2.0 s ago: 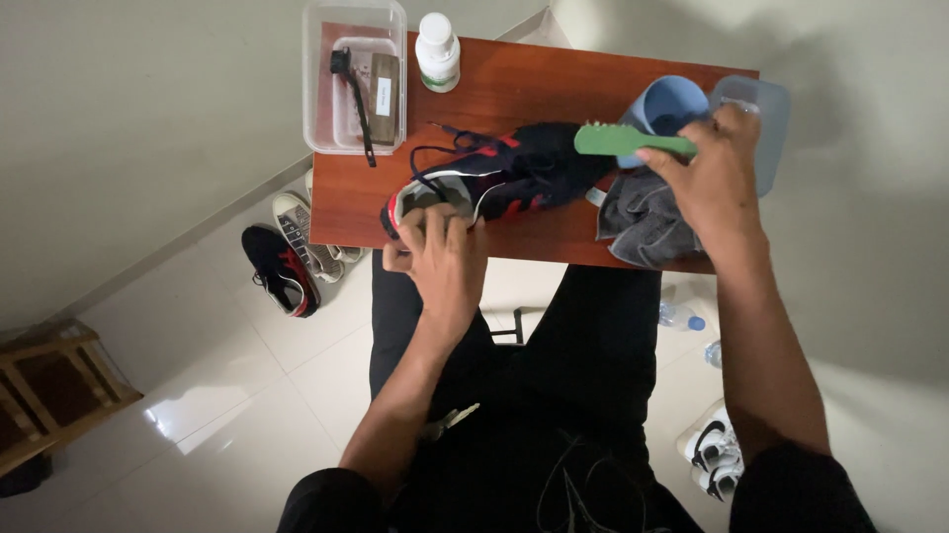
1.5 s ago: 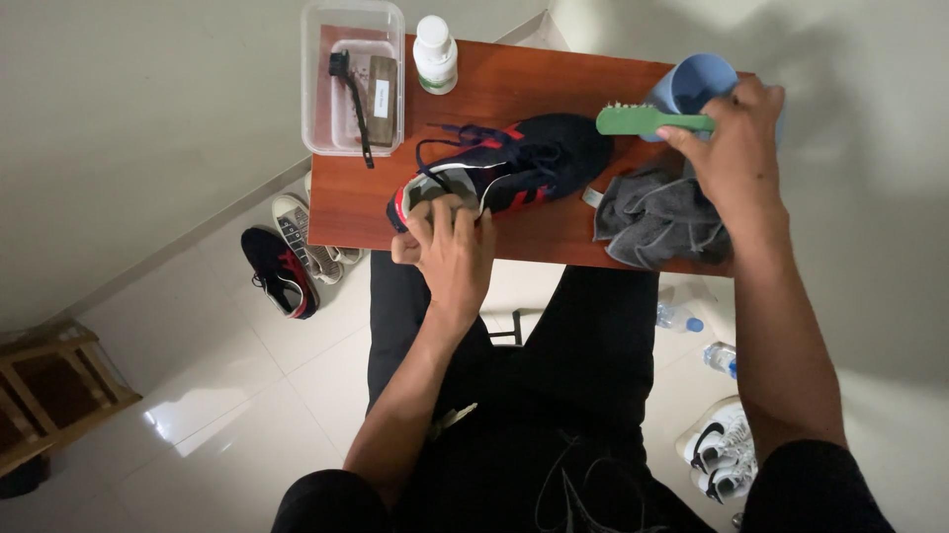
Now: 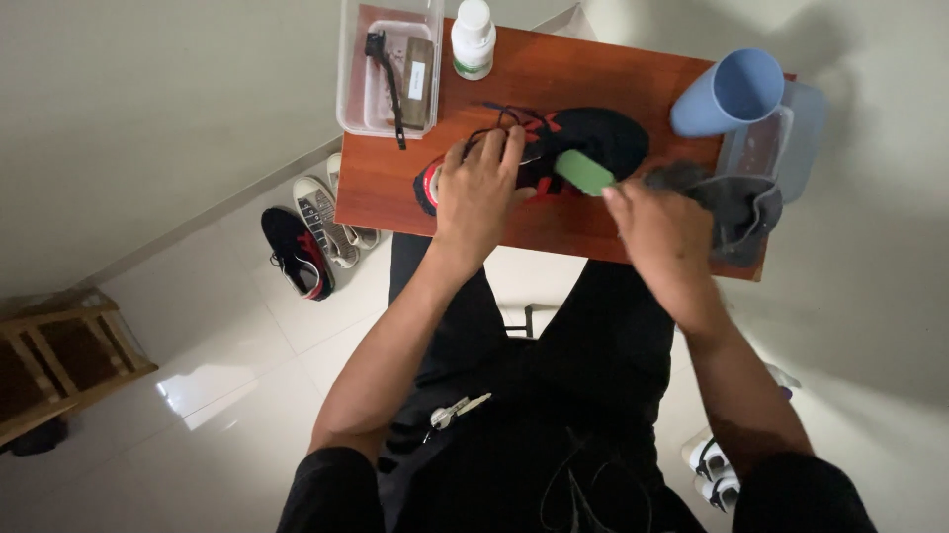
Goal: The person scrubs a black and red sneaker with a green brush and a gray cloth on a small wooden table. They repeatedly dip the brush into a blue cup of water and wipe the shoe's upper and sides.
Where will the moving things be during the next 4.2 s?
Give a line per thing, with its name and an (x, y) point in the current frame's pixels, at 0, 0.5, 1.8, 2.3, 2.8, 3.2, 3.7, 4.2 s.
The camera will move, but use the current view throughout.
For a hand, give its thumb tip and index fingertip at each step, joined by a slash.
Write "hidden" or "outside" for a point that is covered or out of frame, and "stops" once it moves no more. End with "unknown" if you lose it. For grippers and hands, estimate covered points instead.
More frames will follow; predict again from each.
black and red sneaker: (534, 157) (532, 157) (481, 181) (488, 171) (490, 157) stops
green scrub brush: (593, 176) (619, 174) (547, 158) (573, 141) (526, 173) (530, 169) (574, 126) (563, 132)
left hand: (525, 200)/(514, 130) (517, 230)/(497, 190) (399, 194)/(357, 170) (464, 223)/(463, 172) (465, 212)/(471, 169) (466, 211)/(474, 172) (462, 213)/(470, 177) (469, 210)/(465, 176)
right hand: (602, 194)/(627, 217) (636, 182)/(668, 195) (570, 143)/(585, 137) (597, 100)/(631, 111) (549, 139)/(578, 149) (552, 154)/(573, 151) (599, 88)/(633, 106) (596, 93)/(629, 145)

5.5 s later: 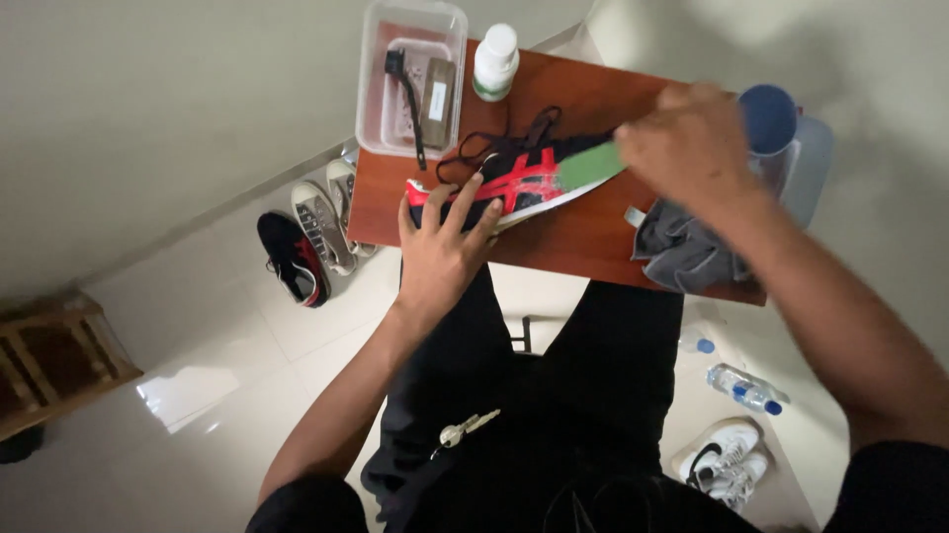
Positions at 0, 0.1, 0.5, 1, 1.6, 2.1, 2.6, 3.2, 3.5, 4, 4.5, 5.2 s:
black and red sneaker: (522, 181) (521, 180) (524, 180) (521, 182) (522, 186) (521, 185) (520, 182) (525, 180) (524, 182) (527, 175) (532, 187) (545, 183)
green scrub brush: (598, 163) (652, 126) (664, 126) (596, 167) (626, 147) (575, 181) (595, 162) (656, 128) (626, 148) (643, 128) (577, 171) (853, 135)
blue plastic cup: (765, 120) (765, 120) (765, 120) (765, 120) (765, 120) (765, 120) (765, 120) (765, 120) (765, 120) (765, 120) (765, 120) (793, 119)
left hand: (495, 232)/(500, 197) (494, 230)/(498, 196) (493, 238)/(499, 201) (495, 231)/(499, 203) (490, 229)/(504, 203) (496, 234)/(502, 209) (486, 233)/(502, 208) (493, 227)/(501, 205) (494, 231)/(503, 205) (498, 232)/(506, 199) (511, 249)/(509, 205) (741, 163)/(777, 52)
right hand: (629, 115)/(656, 157) (678, 88)/(712, 132) (694, 89)/(720, 115) (614, 127)/(656, 158) (674, 131)/(681, 144) (599, 139)/(629, 169) (615, 118)/(647, 155) (690, 84)/(713, 110) (649, 101)/(690, 141) (679, 86)/(701, 113) (594, 164)/(623, 169) (894, 176)/(886, 149)

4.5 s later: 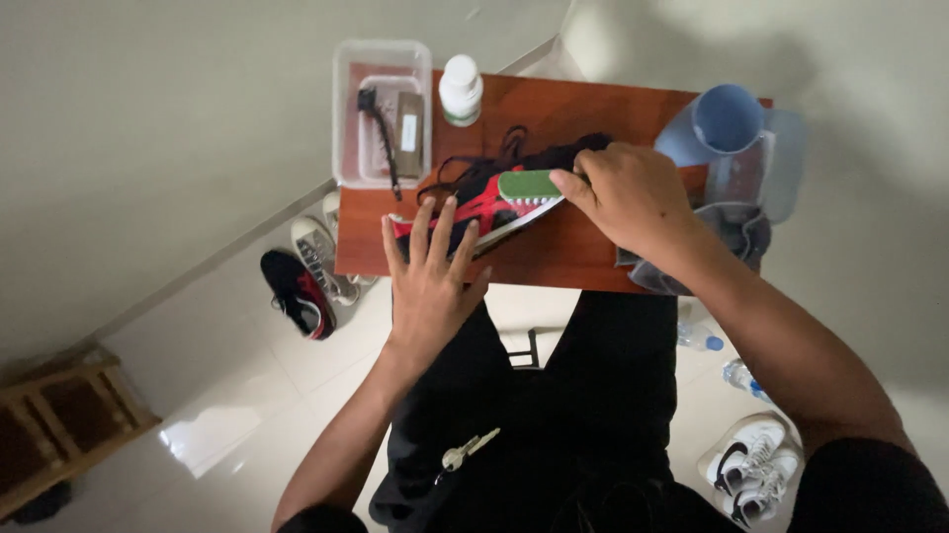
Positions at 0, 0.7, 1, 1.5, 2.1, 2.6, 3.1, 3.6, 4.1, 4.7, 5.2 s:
black and red sneaker: (501, 204) (511, 199) (511, 199) (511, 199) (511, 199) (511, 199) (506, 197) (501, 205) (500, 209) (496, 216) (508, 224)
green scrub brush: (540, 185) (805, 124) (748, 156) (734, 166) (754, 147) (786, 139) (606, 153) (549, 181) (562, 149) (511, 186) (546, 174)
blue plastic cup: (712, 124) (734, 117) (734, 135) (744, 162) (726, 134) (690, 134) stops
left hand: (486, 265)/(477, 224) (706, 161)/(720, 53) (698, 175)/(741, 82) (690, 172)/(741, 126) (704, 181)/(718, 93) (548, 170)/(534, 141) (491, 210)/(475, 197) (508, 225)/(515, 215) (490, 227)/(511, 217) (494, 232)/(513, 226) (508, 244)/(523, 240)
right hand: (553, 177)/(586, 178) (850, 161)/(840, 135) (778, 173)/(774, 168) (719, 200)/(726, 219) (783, 165)/(770, 167) (817, 177)/(801, 190) (681, 138)/(676, 148) (549, 153)/(606, 169) (597, 105)/(628, 147) (530, 143)/(566, 175) (580, 143)/(608, 164)

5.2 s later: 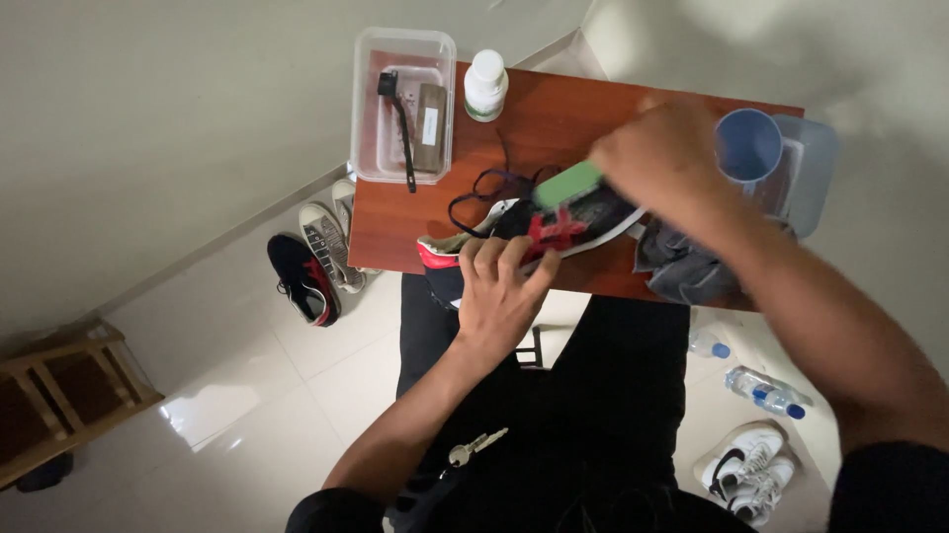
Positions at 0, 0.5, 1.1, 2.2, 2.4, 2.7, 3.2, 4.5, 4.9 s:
green scrub brush: (575, 182) (572, 187) (568, 208) (546, 207) (602, 170) (589, 175) (600, 176) (551, 239) (528, 256)
left hand: (535, 254)/(552, 253) (527, 264)/(521, 248) (527, 271)/(505, 247) (538, 270)/(496, 223) (533, 267)/(499, 226) (531, 266)/(499, 232) (532, 266)/(503, 235) (524, 271)/(499, 245) (523, 275)/(490, 252)
right hand: (614, 152)/(641, 176) (606, 158)/(630, 181) (600, 189)/(619, 195) (591, 185)/(618, 205) (660, 156)/(661, 161) (618, 132)/(661, 182) (668, 175)/(677, 185) (566, 202)/(597, 217) (546, 220)/(573, 236)

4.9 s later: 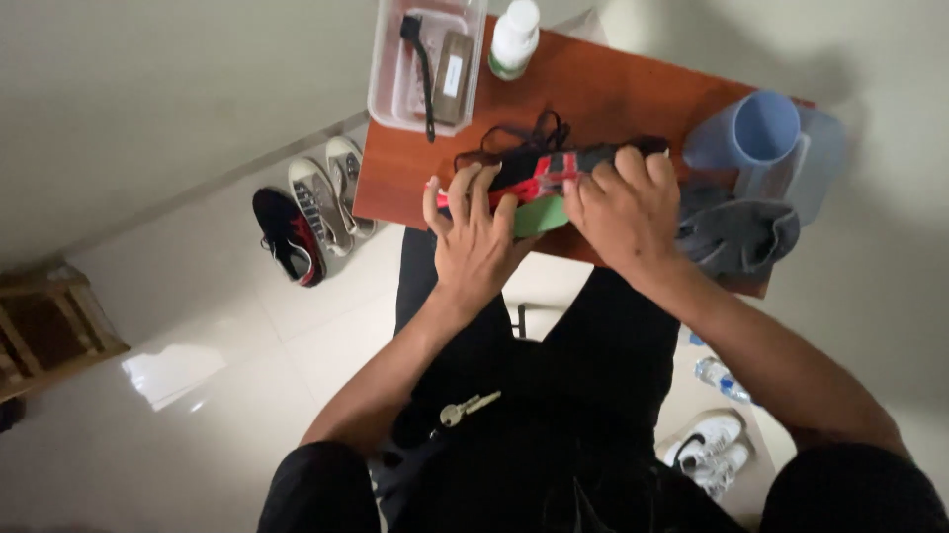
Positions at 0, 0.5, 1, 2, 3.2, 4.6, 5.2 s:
green scrub brush: (546, 215) (580, 174) (620, 143) (595, 150) (628, 140) (613, 178) (583, 207)
left hand: (536, 236)/(510, 206) (535, 238)/(510, 209) (536, 229)/(511, 208) (514, 202)/(513, 208) (523, 174)/(519, 171) (528, 162)/(519, 155) (524, 164)/(516, 151)
right hand: (569, 179)/(592, 198) (607, 143)/(624, 160) (681, 117)/(688, 170) (648, 154)/(658, 163) (661, 108)/(700, 160) (638, 144)/(669, 175) (613, 170)/(636, 194)

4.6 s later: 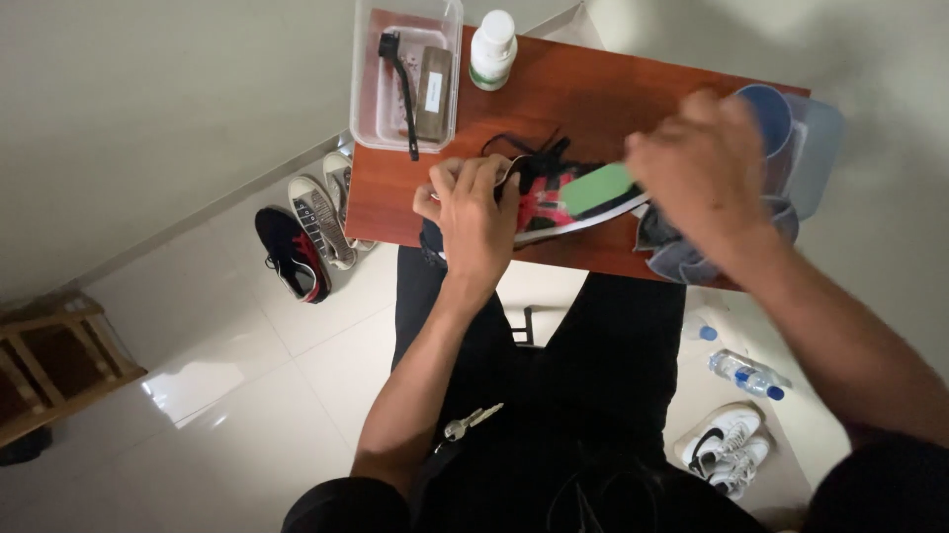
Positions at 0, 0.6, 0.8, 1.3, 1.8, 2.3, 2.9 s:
green scrub brush: (605, 185) (575, 217) (589, 207) (643, 165) (616, 192) (629, 178) (648, 151)
left hand: (516, 176)/(505, 170) (512, 177)/(502, 166) (510, 176)/(500, 164) (496, 176)/(504, 177) stops
right hand: (628, 150)/(662, 179) (603, 178)/(628, 201) (616, 174)/(646, 205) (686, 126)/(715, 149) (641, 150)/(681, 198) (653, 134)/(687, 188) (724, 159)/(721, 158)

